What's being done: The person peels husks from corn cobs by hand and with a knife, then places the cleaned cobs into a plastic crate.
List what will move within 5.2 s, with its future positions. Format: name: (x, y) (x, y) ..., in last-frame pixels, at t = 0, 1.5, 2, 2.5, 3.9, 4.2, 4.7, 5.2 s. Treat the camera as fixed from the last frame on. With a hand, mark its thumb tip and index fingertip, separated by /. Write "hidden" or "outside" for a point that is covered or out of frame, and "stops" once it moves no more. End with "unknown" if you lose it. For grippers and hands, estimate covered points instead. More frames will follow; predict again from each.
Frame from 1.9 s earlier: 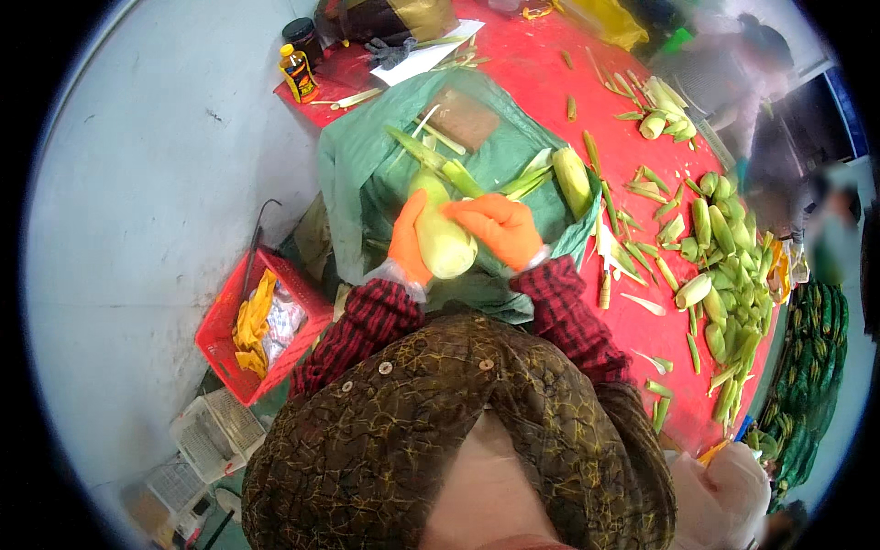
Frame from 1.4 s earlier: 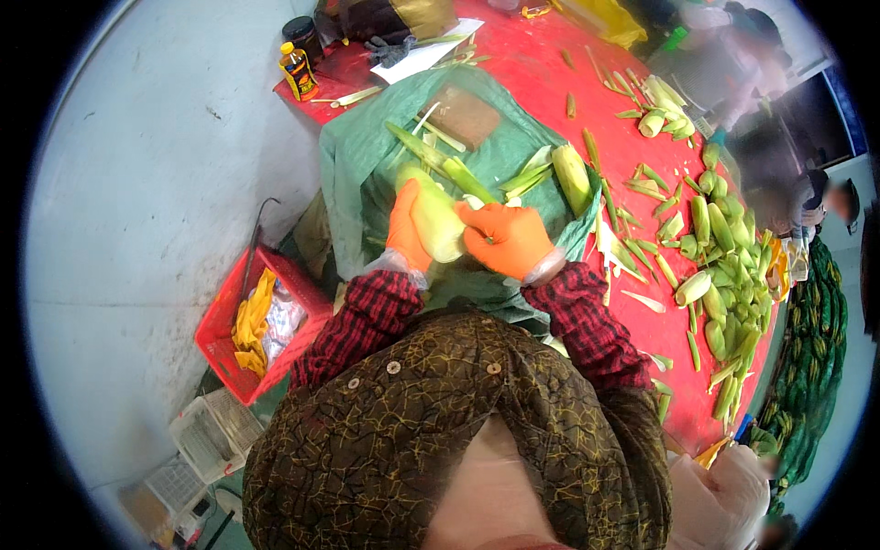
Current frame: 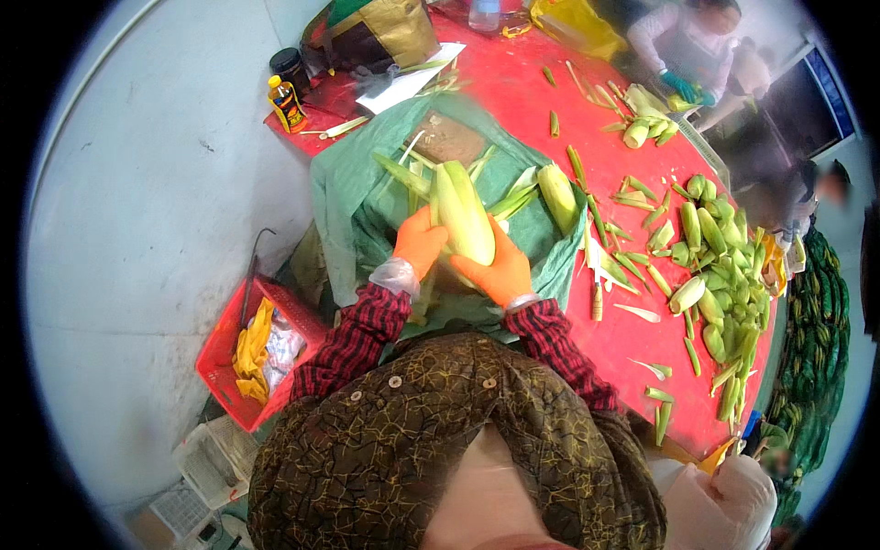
corn cob: (465, 214) (515, 250) (509, 258) (517, 271) (516, 260) (514, 261) (512, 258) (530, 264)
left hand: (445, 231)/(455, 209) (509, 245)/(505, 204) (488, 230)/(497, 219) (432, 204)/(435, 189) (510, 223)/(502, 223) (507, 221)/(501, 221) (496, 224)/(493, 225) (458, 228)/(454, 236)
right hand: (457, 261)/(489, 219) (513, 264)/(512, 226) (531, 247)/(504, 228) (558, 251)/(517, 223) (512, 253)/(516, 218) (515, 251)/(515, 222) (504, 250)/(509, 222) (541, 252)/(537, 223)

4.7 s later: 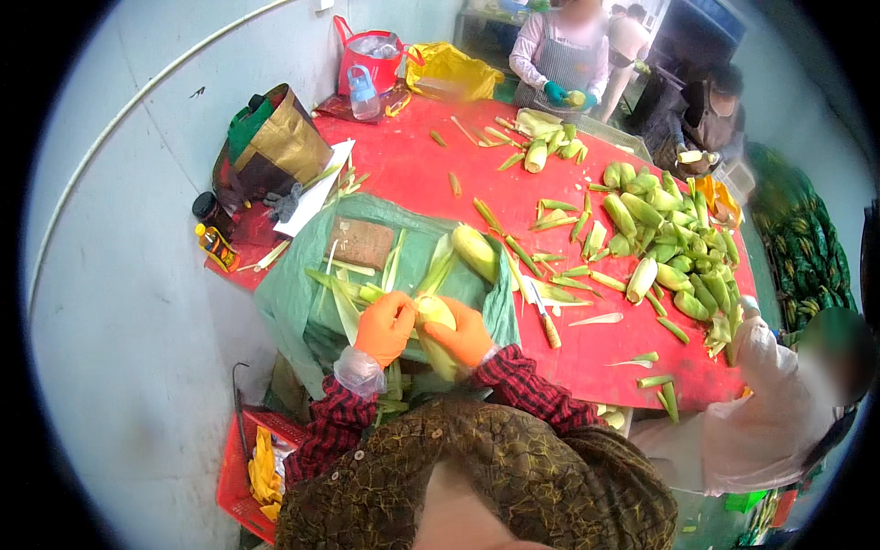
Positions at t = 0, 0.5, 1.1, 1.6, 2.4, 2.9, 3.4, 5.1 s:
corn cob: (439, 330) (458, 328) (480, 304) (437, 309) (446, 308) (449, 308) (460, 305) (506, 279)
left hand: (412, 306)/(411, 307) (390, 319)/(391, 326) (351, 333)/(344, 327) (421, 312)/(437, 302) (422, 317)/(427, 302) (412, 312)/(421, 299) (416, 307)/(428, 294) (374, 321)/(375, 303)
right hand: (427, 326)/(426, 299) (462, 316)/(452, 289) (512, 279)/(485, 252) (454, 277)/(436, 256) (443, 288)/(441, 261) (441, 294)/(446, 273) (471, 294)/(444, 285) (537, 266)/(515, 249)

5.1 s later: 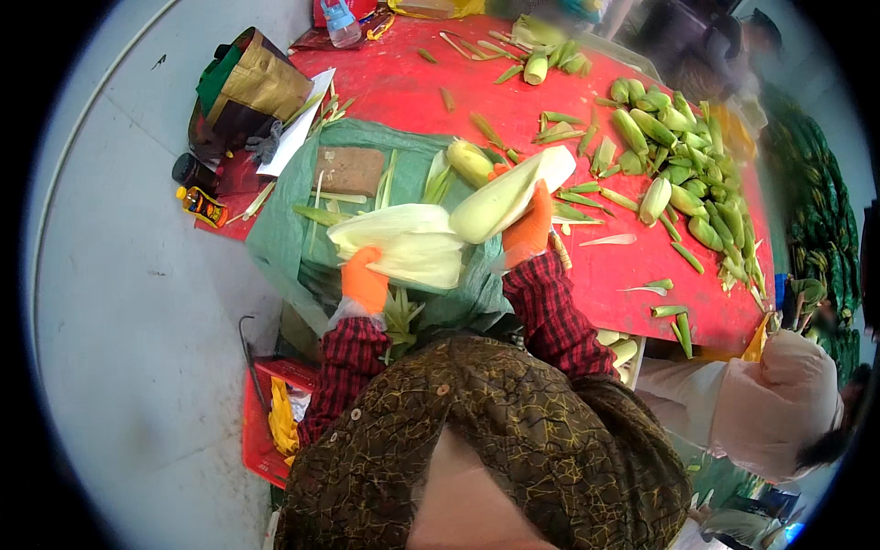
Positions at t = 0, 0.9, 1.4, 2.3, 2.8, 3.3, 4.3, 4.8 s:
corn cob: (512, 195) (499, 200) (511, 173) (394, 183) (334, 208) (266, 317) (397, 250) (501, 276)
green woven sack: (374, 227) (374, 227) (374, 227) (374, 227) (374, 227) (374, 227) (374, 227) (401, 240)
bunch of pale corn husks: (399, 245) (459, 291) stops
left hand: (370, 251)/(370, 231) (444, 185)/(461, 173) (433, 211)/(447, 192) (407, 195)/(388, 167) (305, 211)/(339, 169) (235, 322)/(267, 289) (328, 292)/(330, 280) (344, 333)/(336, 333)
right hand: (545, 180)/(520, 163) (493, 221)/(484, 176) (523, 166)/(503, 156) (411, 219)/(418, 153) (382, 270)/(370, 251) (361, 327)/(342, 315) (395, 276)/(396, 266) (501, 295)/(491, 287)

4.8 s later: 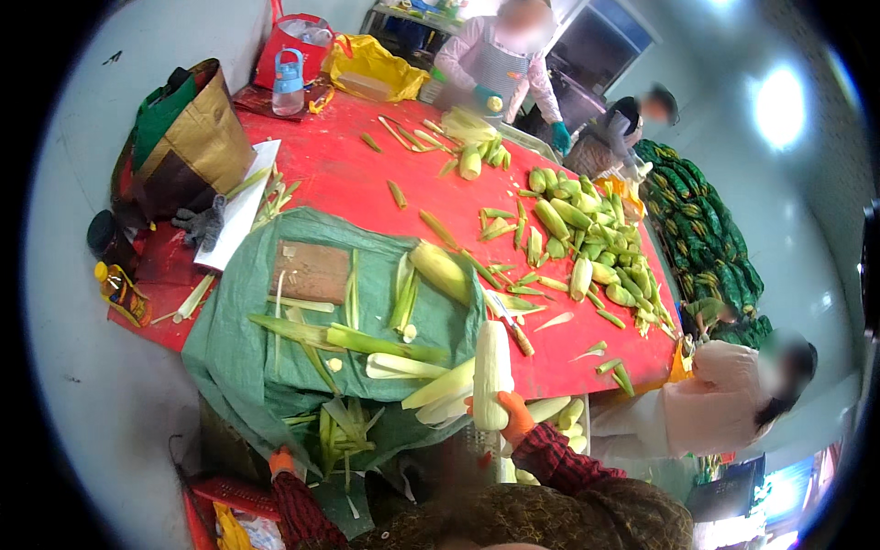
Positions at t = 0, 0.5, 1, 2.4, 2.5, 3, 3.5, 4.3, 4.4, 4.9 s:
corn cob: (492, 374) (521, 402) (533, 441) (564, 431) (565, 428) (547, 425) (522, 429) (542, 441) (557, 445) (553, 460)
green woven sack: (337, 344) (331, 358) (350, 386) (367, 387) (367, 387) (367, 387) (341, 371) (332, 349) stops
bunch of pale corn husks: (443, 393) (443, 393) (443, 393) (467, 381) (450, 380) (333, 407) (295, 450) hidden hidden hidden
left hand: (290, 448)/(277, 448) (251, 451)/(259, 442) (253, 493)/(252, 476) (445, 399)/(453, 341) (430, 389)/(433, 332) (329, 422)/(322, 404) (361, 498)/(342, 481) (553, 455)/(534, 397) (560, 457)/(547, 404) (521, 454)/(525, 420)
right hand: (504, 392)/(478, 386) (528, 419)/(495, 405) (538, 454)/(505, 433) (568, 447)/(543, 432) (569, 443)/(546, 430) (554, 440)/(530, 429) (535, 446)/(506, 434) (513, 460)/(540, 414) (526, 459)/(550, 417) (538, 460)/(538, 452)

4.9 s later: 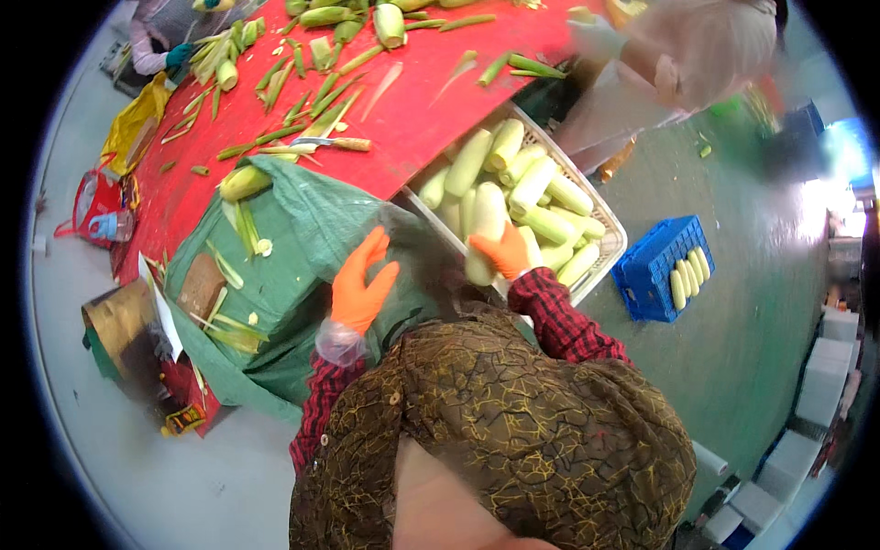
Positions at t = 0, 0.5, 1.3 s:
corn cob: (485, 231) (570, 216) (575, 205)
left hand: (397, 273)/(378, 234) (382, 304)/(375, 284) (369, 322)/(357, 303)
right hand: (474, 240)/(482, 224) (554, 253)/(565, 250) (532, 212)/(543, 200)

